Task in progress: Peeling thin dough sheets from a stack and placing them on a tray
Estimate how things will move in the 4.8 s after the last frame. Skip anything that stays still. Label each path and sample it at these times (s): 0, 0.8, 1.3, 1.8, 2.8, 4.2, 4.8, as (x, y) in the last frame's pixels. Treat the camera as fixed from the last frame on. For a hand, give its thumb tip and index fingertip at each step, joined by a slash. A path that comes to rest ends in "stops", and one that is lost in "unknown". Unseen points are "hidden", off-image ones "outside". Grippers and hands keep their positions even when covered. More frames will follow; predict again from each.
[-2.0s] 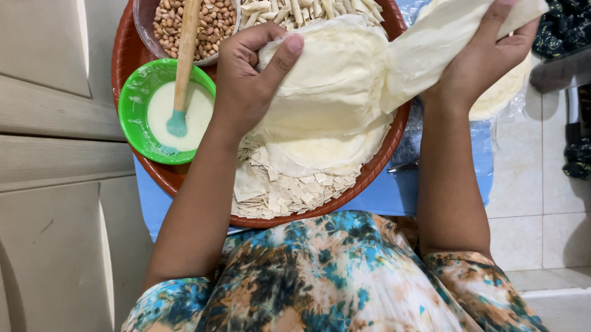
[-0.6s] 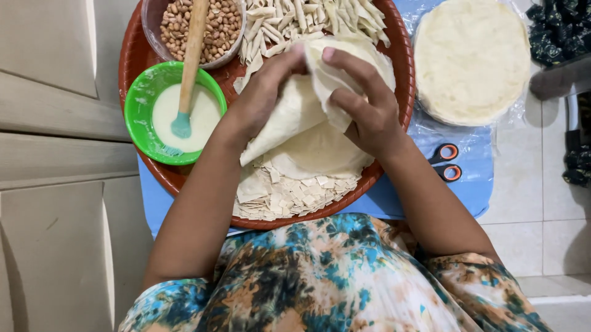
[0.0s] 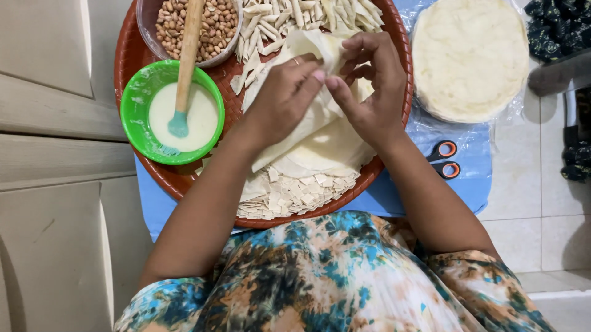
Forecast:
thin round dough sheet: (334, 69) (368, 63) (379, 45) (321, 102) (331, 97) hidden hidden
small stack of dough sheets: (305, 115) (308, 108) (292, 99) (202, 71) (222, 73) (318, 83) (318, 81)
left hand: (321, 75)/(318, 96) (313, 76)/(322, 74) (305, 69)/(311, 44) (128, 10)/outside (170, 10)/outside (330, 78)/(330, 73) (314, 73)/(319, 63)
right hand: (325, 77)/(346, 48) (402, 38)/(400, 39) (452, 13)/outside (356, 73)/(345, 63) (322, 153)/(303, 134) (327, 81)/(333, 67) (316, 100)/(332, 64)

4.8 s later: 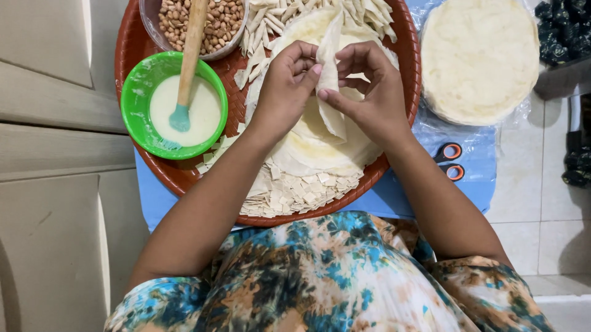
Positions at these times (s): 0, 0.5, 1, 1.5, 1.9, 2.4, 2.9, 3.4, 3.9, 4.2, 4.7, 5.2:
small stack of dough sheets: (323, 78) (324, 79) (329, 79) (336, 80) (335, 79) (335, 85) (336, 88) (338, 88) (337, 88) (334, 83) (341, 88) (337, 93)
left hand: (319, 70)/(324, 61) (332, 80)/(331, 55) (337, 89)/(335, 61) (332, 91)/(336, 64) (334, 97)/(341, 68) (339, 75)/(332, 76) (331, 80)/(336, 71) (324, 89)/(331, 70) (320, 74)/(328, 58) (326, 87)/(333, 65) (325, 92)/(337, 63) (333, 78)/(333, 70)
right hand: (321, 98)/(338, 61) (332, 80)/(350, 47) (340, 70)/(358, 46) (354, 68)/(363, 45) (346, 64)/(352, 55) (345, 66)/(346, 62) (344, 65)/(353, 53) (362, 55)/(363, 55) (359, 57)/(361, 56) (342, 77)/(349, 43) (366, 56)/(364, 45) (338, 74)/(349, 49)

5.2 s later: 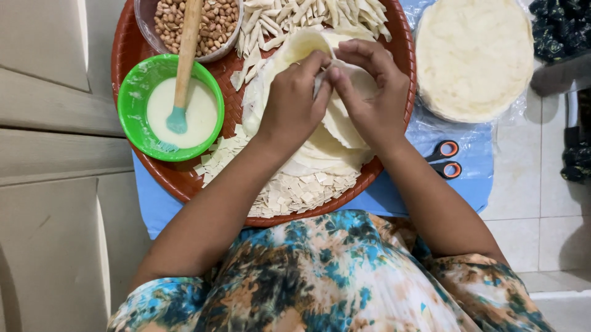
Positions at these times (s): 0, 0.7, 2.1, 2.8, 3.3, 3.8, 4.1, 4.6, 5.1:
left hand: (328, 77)/(328, 70) (329, 81)/(333, 58) (331, 76)/(332, 60) (323, 80)/(330, 58) (319, 70)/(322, 55) (324, 73)/(327, 58) (316, 70)/(319, 56) (318, 68)/(317, 51) (321, 77)/(328, 49)
right hand: (333, 74)/(343, 48) (362, 52)/(361, 47) (340, 65)/(348, 47) (354, 55)/(356, 48) (359, 52)/(361, 49) (352, 58)/(360, 48) (366, 52)/(373, 44) (358, 57)/(368, 45) (340, 69)/(358, 38)

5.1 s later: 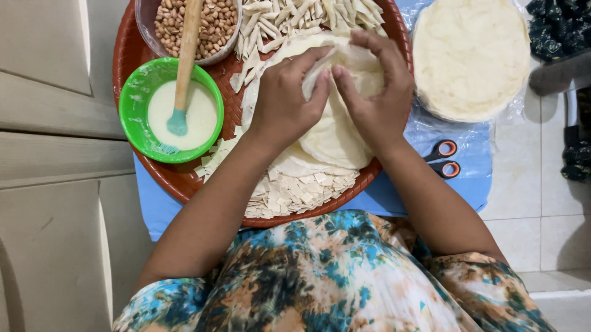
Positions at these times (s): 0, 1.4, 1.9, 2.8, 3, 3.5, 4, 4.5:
small stack of dough sheets: (332, 101) (322, 64) (324, 44) (318, 74) (328, 84) stops
left hand: (320, 77)/(326, 49) (337, 79)/(356, 38) (355, 78)/(376, 52) (334, 81)/(346, 54) (325, 74)/(341, 56) (329, 68)/(335, 48) (320, 62)/(327, 49) (328, 65)/(335, 46)
right hand: (338, 69)/(356, 38) (358, 63)/(374, 33) (379, 61)/(389, 38) (360, 52)/(361, 49) (357, 54)/(359, 52) (342, 64)/(344, 63) (353, 59)/(354, 57) (339, 67)/(339, 60)

